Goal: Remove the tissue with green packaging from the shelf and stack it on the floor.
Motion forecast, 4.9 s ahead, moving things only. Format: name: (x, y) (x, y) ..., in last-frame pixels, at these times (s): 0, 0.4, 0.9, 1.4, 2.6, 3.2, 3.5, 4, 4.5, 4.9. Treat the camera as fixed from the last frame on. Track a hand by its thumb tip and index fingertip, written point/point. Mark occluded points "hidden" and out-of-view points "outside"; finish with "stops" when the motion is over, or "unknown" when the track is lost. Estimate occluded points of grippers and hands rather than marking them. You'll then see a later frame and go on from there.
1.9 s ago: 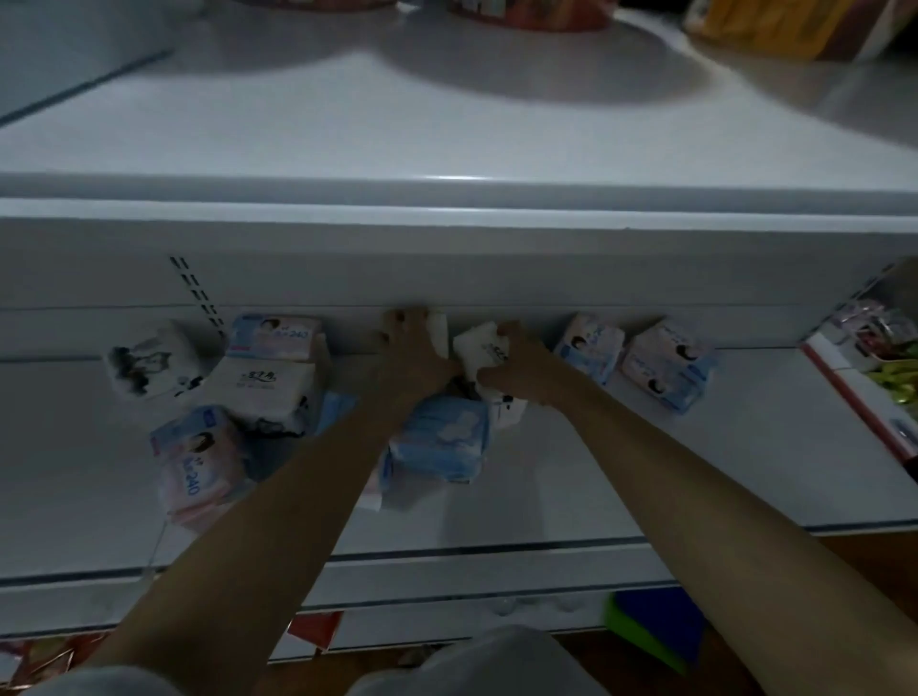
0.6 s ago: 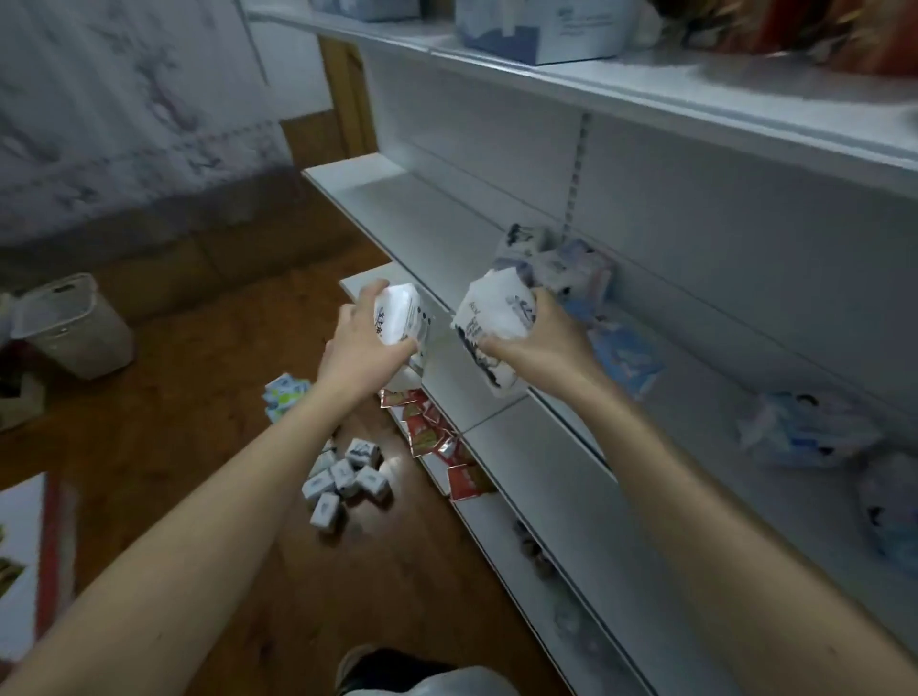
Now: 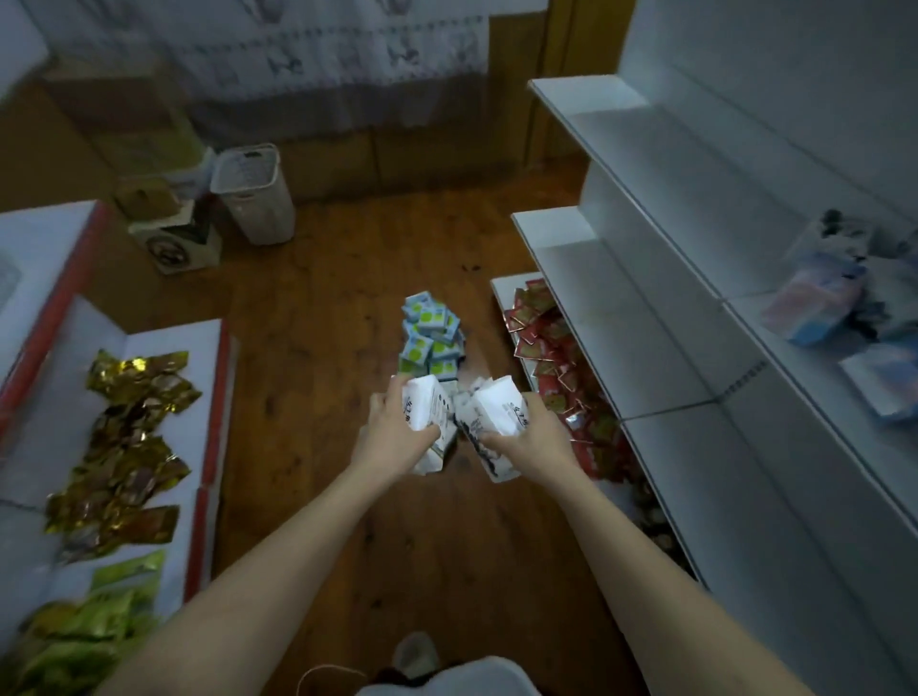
white tissue pack with black print: (427, 413) (394, 434) (459, 402) (464, 438) stops
white tissue pack with black print: (495, 419) (472, 431) (501, 399) (508, 406) (501, 420) stops
left hand: (436, 427)/(413, 376) (403, 433)/(382, 398) (466, 393)/(445, 382) (471, 429)/(457, 424) (484, 310)/(476, 313) (497, 256)/(493, 260) (589, 210)/(589, 212) (772, 282)/(770, 289) (799, 261)/(802, 261) (824, 221)/(832, 202)
right hand: (476, 438)/(511, 405) (453, 432)/(482, 413) (490, 392)/(506, 386) (500, 402)/(515, 399) (502, 320)/(504, 329) (509, 271)/(508, 284) (609, 219)/(604, 241) (799, 318)/(797, 346) (860, 291)/(866, 291) (850, 273)/(915, 255)

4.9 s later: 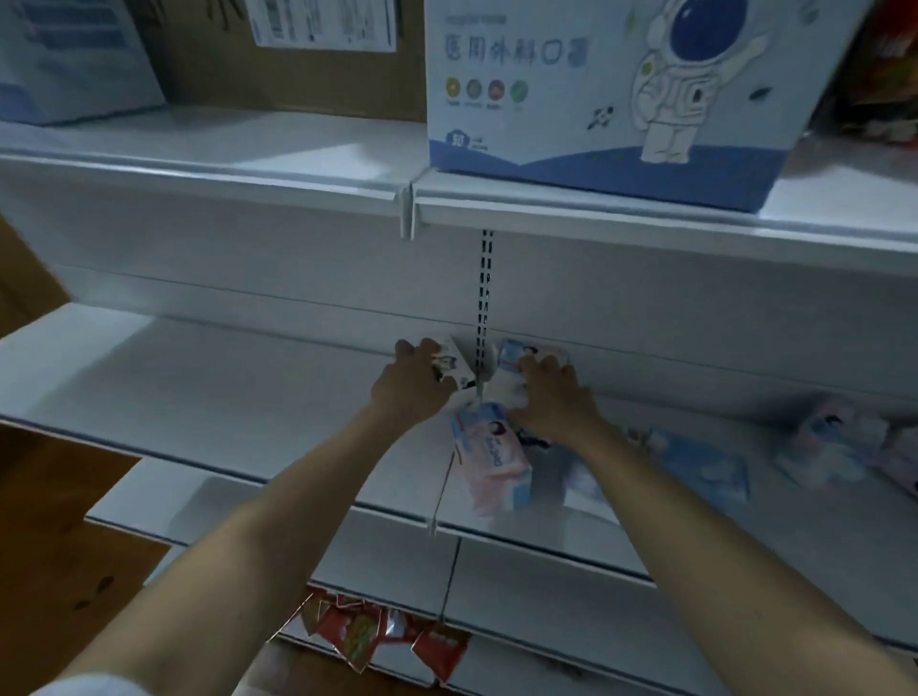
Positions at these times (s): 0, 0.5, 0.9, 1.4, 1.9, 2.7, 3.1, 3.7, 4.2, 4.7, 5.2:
white tissue pack with black print: (449, 366) (443, 365) (426, 374) (367, 416) outside outside outside outside outside stops
white tissue pack with black print: (508, 387) (514, 401) (512, 393) (487, 406) outside outside outside outside outside stops
left hand: (448, 379)/(433, 353) (481, 385)/(458, 356) (457, 388)/(444, 357) (424, 446)/(392, 410) outside outside outside outside outside outside outside
right hand: (505, 410)/(522, 362) (494, 417)/(525, 379) (498, 416)/(523, 383) (496, 425)/(524, 377) outside outside outside outside outside outside outside

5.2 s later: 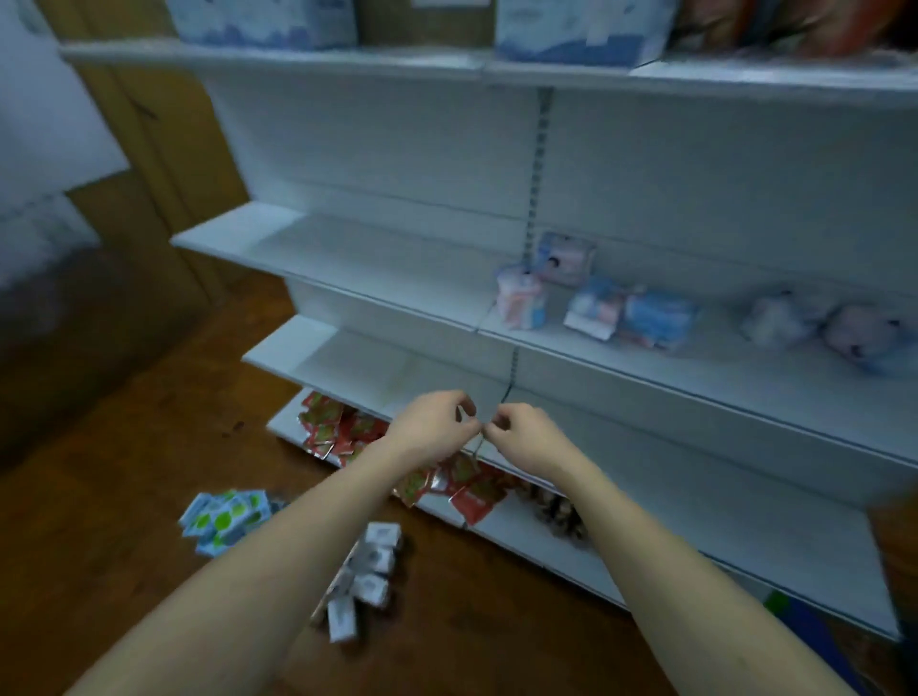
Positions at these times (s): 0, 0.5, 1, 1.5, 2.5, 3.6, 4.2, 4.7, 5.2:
pink and blue pack: (779, 319) (779, 319) (779, 319) (812, 314) (750, 381) (460, 655) (457, 641) (419, 630) (415, 629)
pink and blue pack: (865, 333) (865, 333) (865, 333) (870, 350) (806, 365) (503, 594) (475, 592) (439, 588) (440, 585)
left hand: (480, 418)/(474, 413) (832, 453)/(810, 441) outside/(912, 422) (861, 320)/(834, 285) (848, 410)/(787, 351) (489, 672)/(429, 635) (464, 639)/(440, 644) (418, 636)/(403, 627) (453, 595)/(445, 592)
right hand: (483, 426)/(497, 442) (848, 470)/(865, 491) outside (916, 337)/outside (892, 358)/(914, 342) (498, 583)/(512, 572) (459, 579)/(472, 577) (445, 578)/(447, 577) (469, 569)/(469, 576)

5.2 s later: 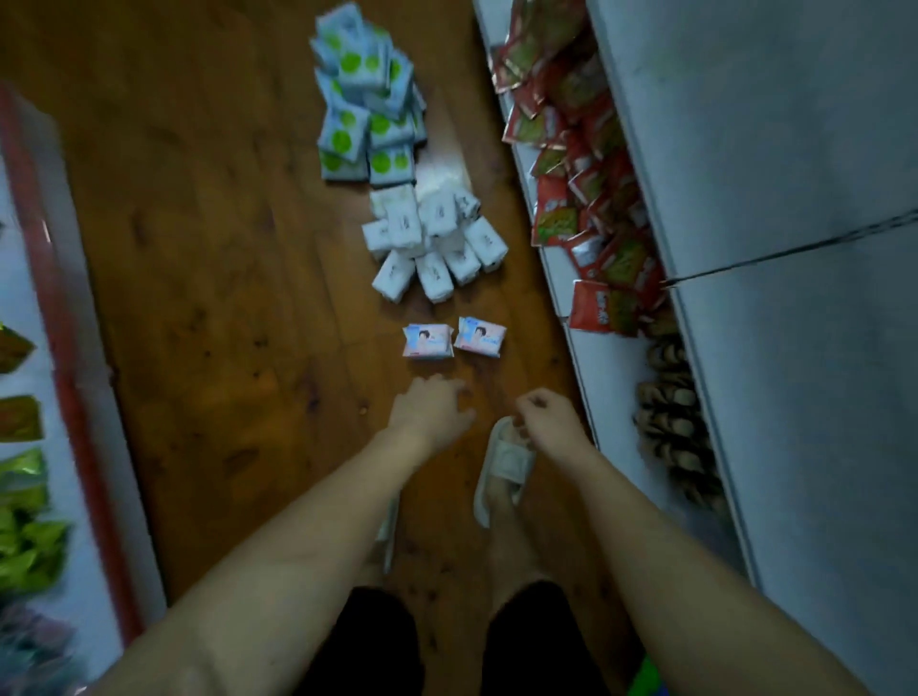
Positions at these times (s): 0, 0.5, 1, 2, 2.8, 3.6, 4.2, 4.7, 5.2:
pink and blue pack: hidden hidden hidden hidden hidden hidden (451, 689) (391, 485) (441, 386)
pink and blue pack: hidden hidden hidden hidden outside hidden outside (495, 488) (482, 379)
left hand: (475, 406)/(471, 388) outside/(568, 637) unknown
right hand: (518, 400)/(510, 406) outside unknown

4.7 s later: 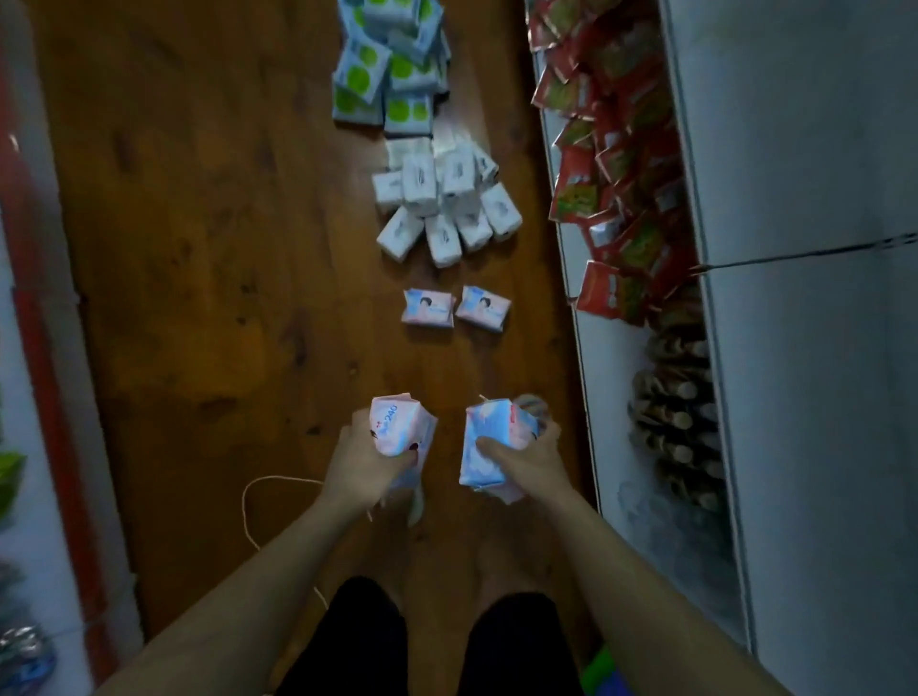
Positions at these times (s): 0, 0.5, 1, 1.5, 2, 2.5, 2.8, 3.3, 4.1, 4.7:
pink and blue pack: (400, 435) (437, 358) (446, 347) (444, 365) stops
pink and blue pack: (496, 445) (477, 354) (477, 349) (479, 361) stops
pink and blue pack: outside outside outside outside outside outside outside outside outside (390, 372)
pink and blue pack: outside outside outside outside outside outside outside outside outside (571, 389)
left hand: (424, 453)/(386, 415) (450, 364)/(421, 354) (453, 356)/(435, 341) (558, 305)/(523, 276) unknown
right hand: (479, 438)/(532, 416) (465, 361)/(493, 344) (490, 356)/(509, 337) (566, 298)/(570, 318) unknown

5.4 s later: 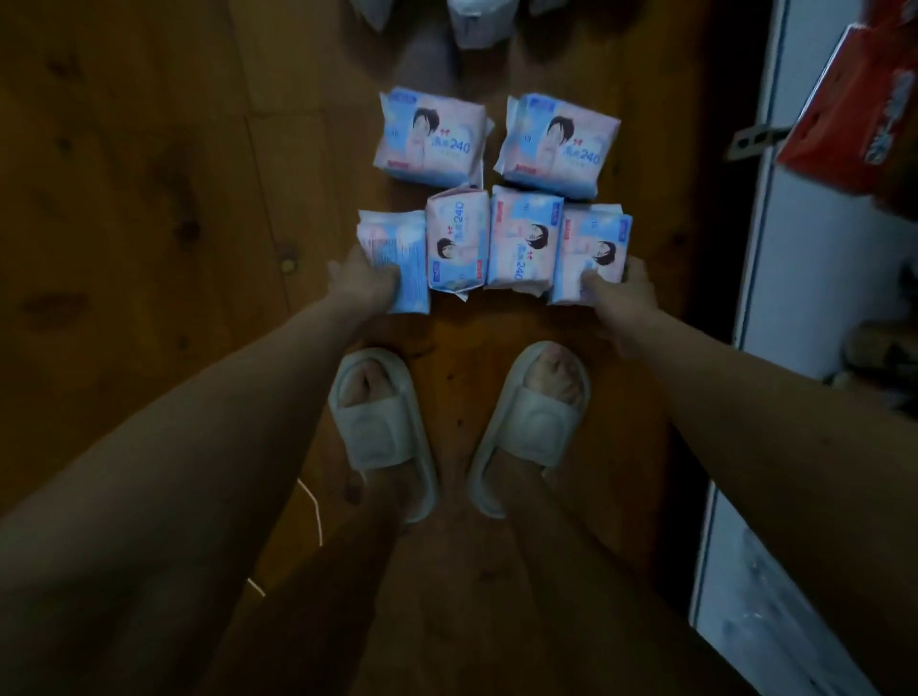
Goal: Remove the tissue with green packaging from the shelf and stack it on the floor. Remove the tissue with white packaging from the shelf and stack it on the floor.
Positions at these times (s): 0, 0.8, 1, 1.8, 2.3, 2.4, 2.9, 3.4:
pink and blue pack: (394, 260) (417, 280) stops
pink and blue pack: (591, 254) (557, 284) stops

